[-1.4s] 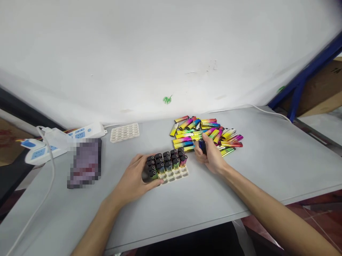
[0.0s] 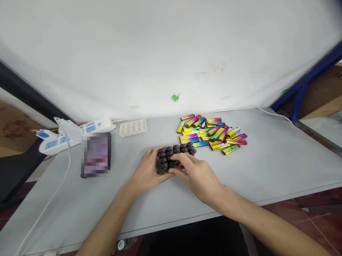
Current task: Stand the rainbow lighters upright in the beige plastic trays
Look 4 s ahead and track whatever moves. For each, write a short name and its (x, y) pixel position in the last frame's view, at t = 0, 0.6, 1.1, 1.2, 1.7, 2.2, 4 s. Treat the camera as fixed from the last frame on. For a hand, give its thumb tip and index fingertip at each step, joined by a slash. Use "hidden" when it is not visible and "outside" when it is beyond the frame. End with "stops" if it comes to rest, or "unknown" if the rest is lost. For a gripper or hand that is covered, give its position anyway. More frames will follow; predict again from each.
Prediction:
blue rainbow lighter: (200, 144) (200, 144) (200, 144) (200, 144) (202, 143) (214, 141) (210, 144)
left hand: (173, 172)/(167, 149) (174, 169)/(167, 150) (173, 171)/(165, 147) (173, 170)/(165, 146) (174, 170)/(164, 144) (174, 169)/(164, 143) (172, 168)/(162, 141)
right hand: (173, 169)/(171, 161) (175, 167)/(177, 169) (176, 166)/(176, 166) (185, 151)/(186, 153) (201, 145)/(203, 143) (213, 133)/(209, 139) (213, 133)/(207, 151)

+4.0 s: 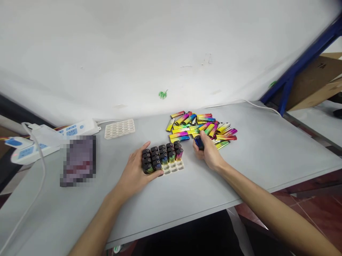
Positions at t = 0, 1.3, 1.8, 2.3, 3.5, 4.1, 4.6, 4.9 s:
blue rainbow lighter: (199, 142) (166, 163) stops
blue rainbow lighter: (180, 139) (180, 139) (181, 139) (182, 139) (193, 140) (192, 139) (181, 157) (176, 159)
right hand: (201, 131)/(196, 150) (170, 166)/(170, 162) (170, 148)/(177, 149) (187, 143)/(189, 141) (191, 130)/(195, 147) (192, 128)/(186, 140) (184, 151)/(186, 142) (176, 166)/(178, 157)

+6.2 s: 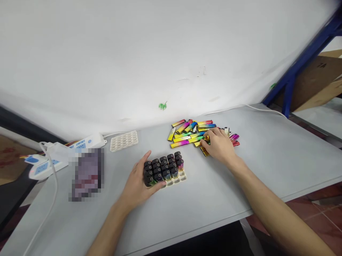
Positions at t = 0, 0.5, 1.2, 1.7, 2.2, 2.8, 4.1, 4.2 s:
magenta rainbow lighter: (207, 139) (206, 139) (199, 143) (196, 151) (195, 152) (190, 147) (182, 170) (182, 170)
right hand: (203, 139)/(205, 138) (200, 142)/(205, 131) (197, 141)/(193, 142) (193, 140)/(198, 159) (192, 140)/(198, 159) (187, 147)/(189, 153) (201, 136)/(207, 143) (204, 138)/(210, 143)

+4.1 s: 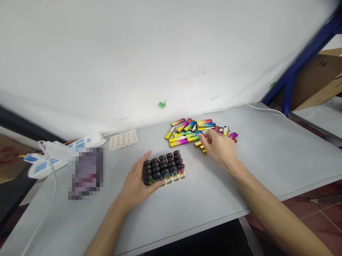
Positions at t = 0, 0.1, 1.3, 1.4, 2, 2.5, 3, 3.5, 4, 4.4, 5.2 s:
green rainbow lighter: hidden hidden (200, 142) (198, 141) (197, 150) (196, 151) (192, 145) (152, 183) (148, 183) (153, 181) (153, 181)
magenta rainbow lighter: hidden hidden hidden hidden (179, 143) (179, 143) (179, 143) (179, 143) (179, 143) (180, 142) (189, 147)
left hand: (162, 179)/(150, 152) (161, 179)/(150, 152) (162, 180)/(150, 152) (162, 181)/(150, 152) (162, 180)/(150, 152) (161, 180)/(150, 152) (161, 193)/(149, 154) (162, 191)/(155, 159) (158, 188)/(154, 158) (160, 190)/(154, 159) (162, 184)/(153, 155)
right hand: (200, 135)/(206, 141) (203, 137)/(210, 142) (195, 140)/(192, 141) (192, 142)/(194, 148) (194, 140)/(198, 158) (194, 140)/(197, 158) (190, 149)/(193, 146) (155, 188)/(155, 184) (149, 190)/(153, 184) (184, 145)/(185, 140) (187, 137)/(192, 156)

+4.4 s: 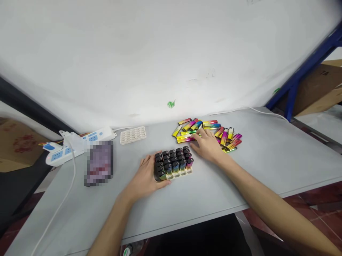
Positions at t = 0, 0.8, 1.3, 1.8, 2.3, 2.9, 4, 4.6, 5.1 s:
magenta rainbow lighter: (186, 139) (196, 144) (197, 143) (195, 141) (180, 169) (172, 166) (170, 171) stops
silver-gold rainbow lighter: hidden hidden hidden hidden hidden hidden (201, 137) (204, 145) (205, 146)
left hand: (169, 181)/(163, 153) (170, 177)/(161, 149) (170, 176)/(161, 149) (170, 175)/(161, 149) (172, 178)/(162, 149) (173, 172)/(161, 149) (171, 174)/(162, 149) stops
right hand: (191, 142)/(191, 138) (195, 134)/(199, 151) (196, 134)/(199, 150) (198, 134)/(191, 143) (181, 176)/(182, 166) (176, 167)/(181, 159) (203, 138)/(198, 142) (204, 136)/(207, 152) (207, 135)/(209, 152)

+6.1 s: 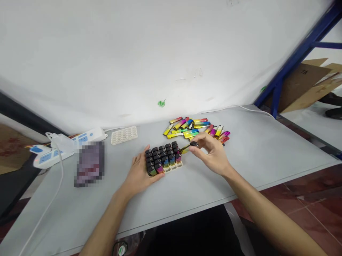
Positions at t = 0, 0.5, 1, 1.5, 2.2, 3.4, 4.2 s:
silver-gold rainbow lighter: (188, 147) (167, 166) stops
right hand: (190, 148)/(193, 143) (166, 170)/(166, 165) (184, 134)/(185, 138) (191, 132)/(190, 127) (182, 134)/(185, 135) unknown

